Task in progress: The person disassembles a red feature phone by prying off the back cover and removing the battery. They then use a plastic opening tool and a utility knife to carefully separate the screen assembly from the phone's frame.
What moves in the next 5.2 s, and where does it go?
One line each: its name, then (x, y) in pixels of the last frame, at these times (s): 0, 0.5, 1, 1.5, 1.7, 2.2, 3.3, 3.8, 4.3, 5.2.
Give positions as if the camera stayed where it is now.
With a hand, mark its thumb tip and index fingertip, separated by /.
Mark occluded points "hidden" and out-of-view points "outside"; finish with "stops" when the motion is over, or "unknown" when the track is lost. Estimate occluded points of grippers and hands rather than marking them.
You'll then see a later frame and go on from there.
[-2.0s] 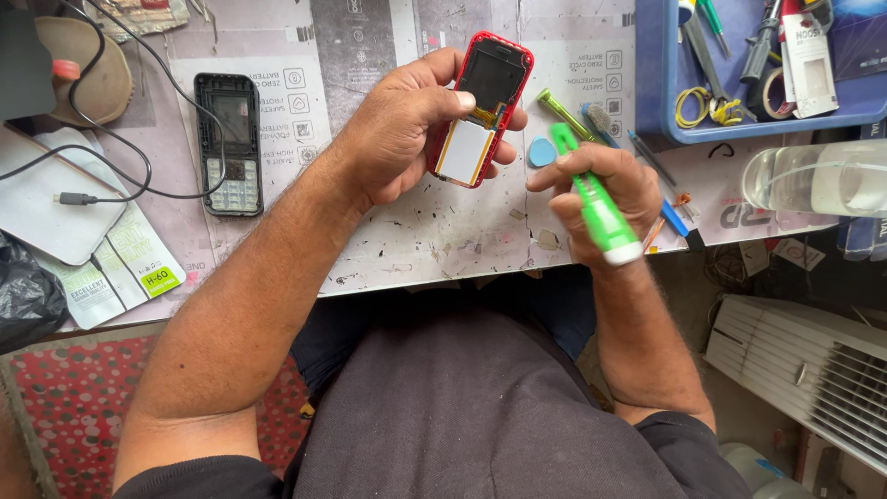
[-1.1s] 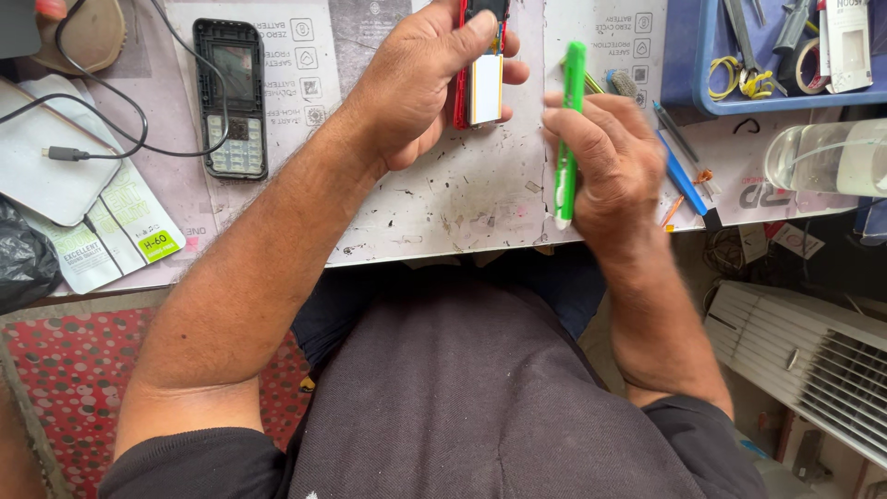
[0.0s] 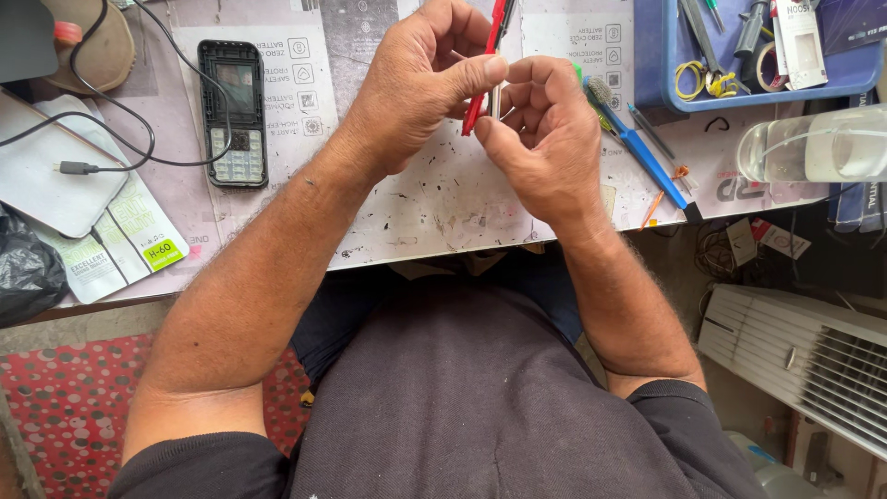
red feature phone: (486, 62) (502, 64) (527, 59) (533, 72) (549, 74) (533, 51) (517, 37) (493, 40) (480, 60) (492, 94)
green utility knife: (579, 75) (579, 75) (579, 75) (579, 75) (579, 75) (579, 75) (579, 75) (579, 75) (579, 75) (672, 116)
left hand: (499, 65)/(492, 45) (503, 46)/(491, 56) (481, 29)/(491, 66) (469, 37)/(488, 64) (471, 26)/(469, 65) (504, 59)/(497, 30) (488, 29)/(503, 8) (482, 55)/(511, 22) (469, 67)/(503, 28) (483, 100)/(518, 79)
right hand: (483, 120)/(507, 72) (540, 104)/(509, 72) (580, 93)/(515, 84) (587, 99)/(527, 98) (591, 108)/(529, 96) (585, 105)/(520, 80) (505, 114)/(535, 71) (515, 132)/(561, 86) (563, 157)/(596, 146) (678, 138)/(646, 75)

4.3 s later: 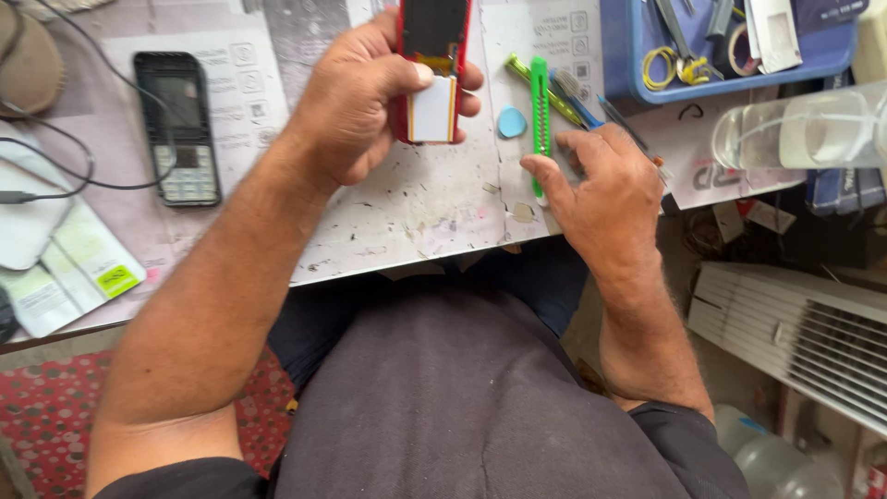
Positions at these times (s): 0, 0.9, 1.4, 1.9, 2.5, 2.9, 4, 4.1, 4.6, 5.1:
red feature phone: (432, 62) (450, 97) (454, 107) (460, 123) (459, 130) (461, 136) (444, 143) (449, 150) (450, 147) (465, 128)
green utility knife: (541, 128) (622, 129) (648, 144) (642, 149) (637, 188) (660, 178) (564, 133) (566, 142) (561, 140) (582, 94)
left hand: (421, 71)/(454, 28) (440, 105)/(477, 79) (462, 106)/(482, 100) (464, 126)/(490, 117) (457, 135)/(482, 132) (456, 152)/(484, 143) (474, 130)/(487, 141) (483, 129)/(493, 146) (494, 154)/(486, 161) (503, 148)/(494, 132)
right hand: (529, 156)/(563, 144) (638, 139)/(604, 72) (627, 153)/(605, 117) (636, 167)/(619, 120) (626, 184)/(620, 156) (662, 179)/(659, 148) (559, 137)/(566, 120) (561, 137)/(568, 122) (555, 130)/(571, 121) (593, 112)/(613, 102)

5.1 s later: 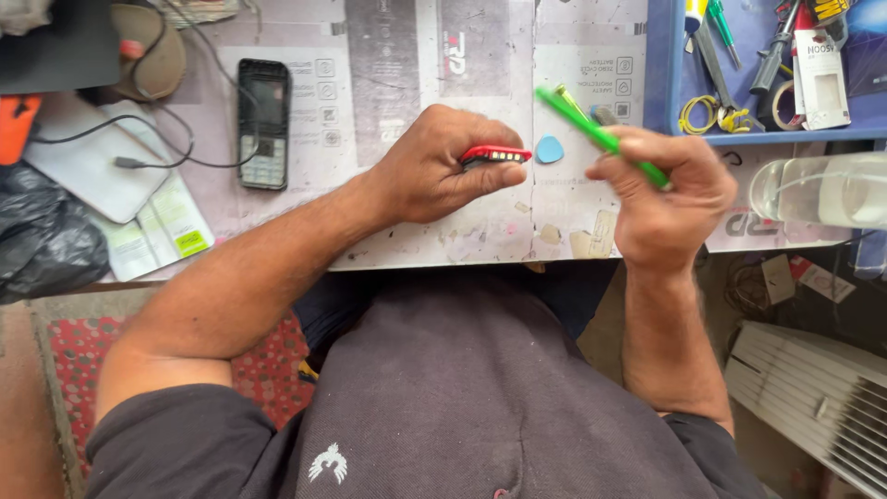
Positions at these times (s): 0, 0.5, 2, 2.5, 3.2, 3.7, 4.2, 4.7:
red feature phone: (493, 157) (493, 160) (455, 166) (462, 170) (470, 143) (464, 135) (462, 143) (464, 136)
green utility knife: (604, 139) (619, 110) (566, 131) (555, 154) (635, 86) (621, 115) (612, 126) (609, 138)
left hand: (524, 178)/(520, 163) (523, 180)/(515, 175) (473, 154)/(492, 164) (481, 159)/(498, 165) (481, 154)/(498, 147) (477, 150)/(491, 134) (476, 157)/(491, 145) (480, 150)/(492, 138)
right hand: (613, 156)/(633, 148) (621, 136)/(603, 126) (584, 175)/(551, 122) (574, 176)/(559, 161) (630, 129)/(624, 87) (579, 130)/(582, 96) (562, 139)/(562, 112) (561, 143)/(555, 125)

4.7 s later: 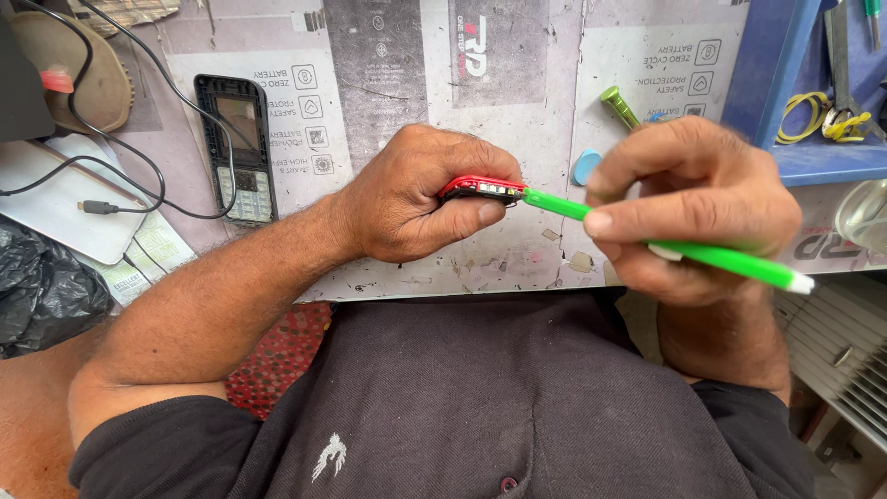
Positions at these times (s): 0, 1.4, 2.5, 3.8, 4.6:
red feature phone: (482, 190) (490, 164) (502, 174) stops
green utility knife: (665, 240) (589, 173) (600, 134) (595, 124) (594, 121)
left hand: (501, 214)/(518, 189) (508, 190)/(529, 168) (514, 195)/(527, 181) (514, 205)/(522, 189) (515, 203)/(524, 189)
right hand: (603, 224)/(597, 215) (506, 162)/(548, 168) (525, 170)/(570, 118) (525, 175)/(557, 112) (529, 170)/(558, 110)

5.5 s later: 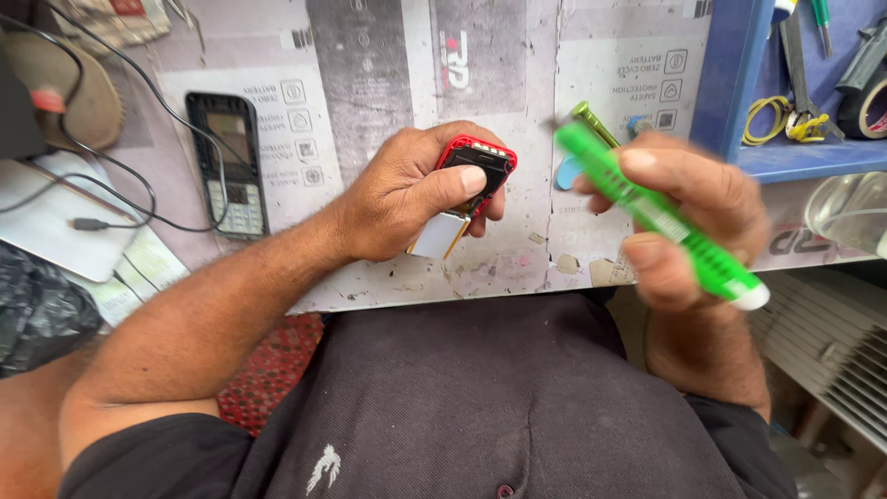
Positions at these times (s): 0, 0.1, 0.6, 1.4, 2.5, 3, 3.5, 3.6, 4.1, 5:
red feature phone: (463, 194) (457, 191) (447, 191) (448, 186) (443, 179) (449, 174) (450, 172) (451, 171) (454, 166) (452, 151)
green utility knife: (658, 212) (632, 230) (611, 226) (606, 226) (585, 185) (582, 236) (559, 243) (557, 243) (535, 255) (492, 243)
left hand: (478, 176)/(508, 172) (469, 169)/(499, 164) (451, 168)/(490, 161) (451, 155)/(486, 154) (446, 141)/(479, 149) (443, 134)/(491, 140) (436, 128)/(490, 130) (438, 128)/(494, 127) (431, 113)/(504, 113) (425, 99)/(494, 80)
right hand: (632, 236)/(629, 158) (609, 234)/(615, 174) (582, 221)/(589, 185) (577, 222)/(587, 181) (587, 189)/(565, 168) (564, 241)/(577, 201) (536, 235)/(547, 206) (533, 234)/(548, 206) (514, 239)/(519, 221) (472, 225)/(467, 217)

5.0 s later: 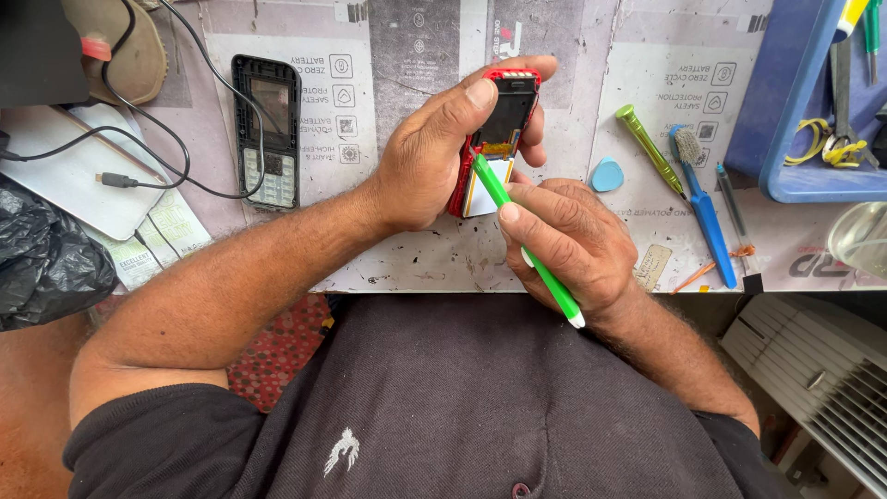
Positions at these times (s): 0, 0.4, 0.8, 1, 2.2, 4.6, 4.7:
red feature phone: (496, 141) (493, 139) (495, 139) (491, 154) (504, 147) (507, 189) (513, 188)
green utility knife: (527, 238) (512, 241) (507, 260) (533, 259) (570, 250) (561, 259) (561, 259)
green tweezers: (872, 33) (872, 33) (872, 33) (872, 33) hidden hidden (610, 295)
left hand: (479, 85)/(544, 74) (473, 86)/(535, 64) (450, 86)/(523, 83) (450, 108)/(510, 82) (453, 156)/(489, 76) (470, 203)/(485, 114) (474, 217)/(490, 123)
right hand: (506, 219)/(507, 209) (494, 229)/(496, 213) (487, 237)/(489, 227) (519, 228)/(521, 226) (563, 238)/(552, 223) unknown

